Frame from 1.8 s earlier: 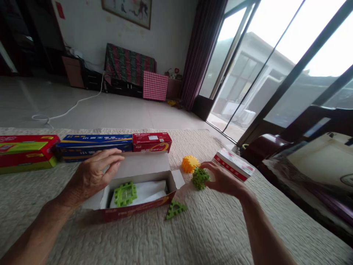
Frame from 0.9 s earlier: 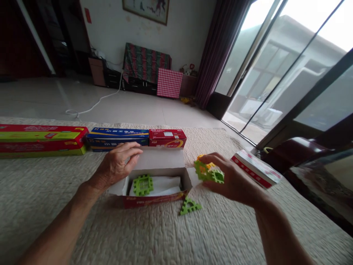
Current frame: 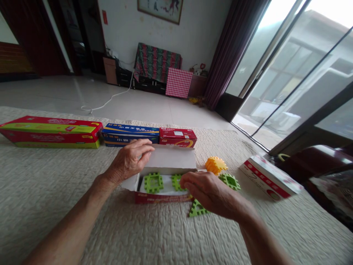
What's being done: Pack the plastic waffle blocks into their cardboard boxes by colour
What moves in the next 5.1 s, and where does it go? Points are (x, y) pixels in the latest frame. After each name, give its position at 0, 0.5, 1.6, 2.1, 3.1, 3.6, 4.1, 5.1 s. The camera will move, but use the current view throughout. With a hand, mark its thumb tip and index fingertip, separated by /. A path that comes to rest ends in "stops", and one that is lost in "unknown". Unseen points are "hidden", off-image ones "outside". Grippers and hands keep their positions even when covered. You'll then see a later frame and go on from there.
green square frame waffle block: (229, 180) (229, 180) (228, 183) (204, 176) (181, 183) stops
green square frame waffle block: hidden hidden hidden (228, 182) (228, 182) (231, 184) (233, 184) (154, 183)
right hand: (187, 183)/(183, 190) (185, 187)/(184, 197) (235, 189)/(230, 183) (211, 187)/(206, 176) (241, 186)/(234, 177) (239, 191)/(228, 182) (237, 190)/(230, 181) (183, 172)/(181, 164)

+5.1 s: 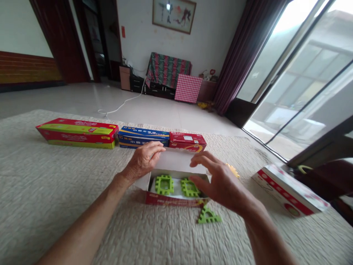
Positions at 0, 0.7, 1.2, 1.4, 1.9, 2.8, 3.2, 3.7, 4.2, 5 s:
green window-grid waffle block: hidden (238, 193) (238, 194) (238, 194) (238, 191) (202, 184) (191, 188) stops
right hand: (193, 176)/(191, 168) (251, 201)/(239, 191) (249, 203)/(238, 194) (249, 202)/(240, 195) (242, 201)/(238, 192) (211, 196)/(205, 183) (202, 195)/(197, 182) (250, 178)/(245, 173) (248, 203)/(239, 195) (252, 205)/(245, 197)

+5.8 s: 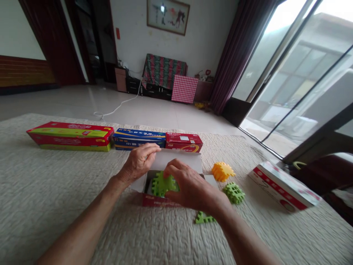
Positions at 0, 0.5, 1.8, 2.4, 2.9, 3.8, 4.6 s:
green window-grid waffle block: (234, 192) (234, 192) (235, 193) (190, 186) stops
green recessed square waffle block: hidden hidden hidden hidden (236, 195) (235, 195) (163, 183)
right hand: (172, 191)/(166, 181) (233, 180)/(231, 178) (244, 201)/(236, 191) (198, 192)/(194, 180) (239, 174)/(236, 168) (243, 204)/(230, 193) (171, 190)/(164, 177)

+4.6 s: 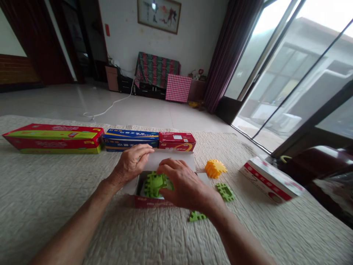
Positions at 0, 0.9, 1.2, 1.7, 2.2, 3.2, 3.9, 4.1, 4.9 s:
green window-grid waffle block: (225, 191) (227, 193) (228, 194) (189, 182) (185, 183) stops
green window-grid waffle block: hidden hidden hidden hidden (226, 191) (221, 187) (155, 183) stops
left hand: (147, 153)/(154, 152) (148, 155)/(154, 153) (148, 156)/(153, 153) (149, 155)/(154, 153) (148, 156)/(153, 153) (146, 154)/(154, 152) (146, 153)/(155, 150) (142, 150)/(148, 145) (129, 174)/(130, 165)
right hand: (163, 190)/(157, 177) (238, 202)/(220, 188) (237, 203)/(221, 191) (193, 190)/(185, 175) (232, 194)/(223, 189) (223, 195)/(216, 178) (179, 176)/(175, 161) (216, 169)/(217, 158) (215, 207)/(210, 194)

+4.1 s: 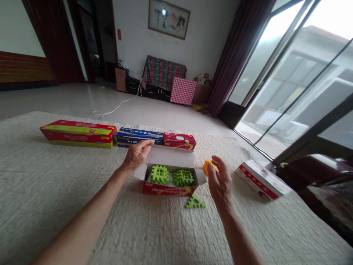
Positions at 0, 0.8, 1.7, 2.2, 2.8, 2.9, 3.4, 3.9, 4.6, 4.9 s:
green triangular waffle block: (195, 202) (195, 202) (195, 221) (190, 184) (182, 187) (182, 187) (182, 187) (182, 187) hidden hidden
left hand: (150, 146)/(154, 143) (139, 164)/(139, 158) (141, 161)/(143, 156) (142, 161)/(144, 156) (143, 161)/(144, 155) (145, 162)/(146, 155) (150, 167)/(147, 149) (150, 169)/(153, 162) (150, 169)/(153, 163) (142, 174)/(149, 160)
right hand: (210, 164)/(212, 156) (208, 198)/(204, 187) (198, 221)/(193, 215) (189, 179)/(189, 170) (205, 182)/(202, 173) (203, 184)/(201, 172) (194, 187)/(188, 182) (194, 184)/(202, 170) (195, 184)/(197, 176) (193, 183)/(195, 175)

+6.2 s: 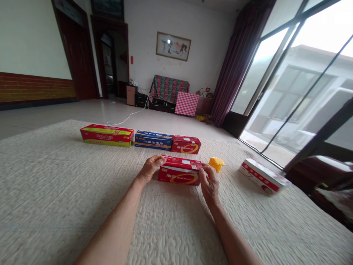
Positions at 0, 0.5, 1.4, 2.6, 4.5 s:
red cardboard box with gold swirl: (180, 171) (180, 170) (178, 171) (180, 168) (220, 147)
left hand: (165, 160)/(165, 161) (165, 164)/(165, 162) (166, 164)/(167, 162) (169, 168)/(170, 160) (207, 150)/(209, 151)
right hand: (201, 169)/(200, 170) (198, 167)/(199, 167) (190, 170)/(188, 170) (187, 170)/(183, 165) (244, 165)/(249, 151)

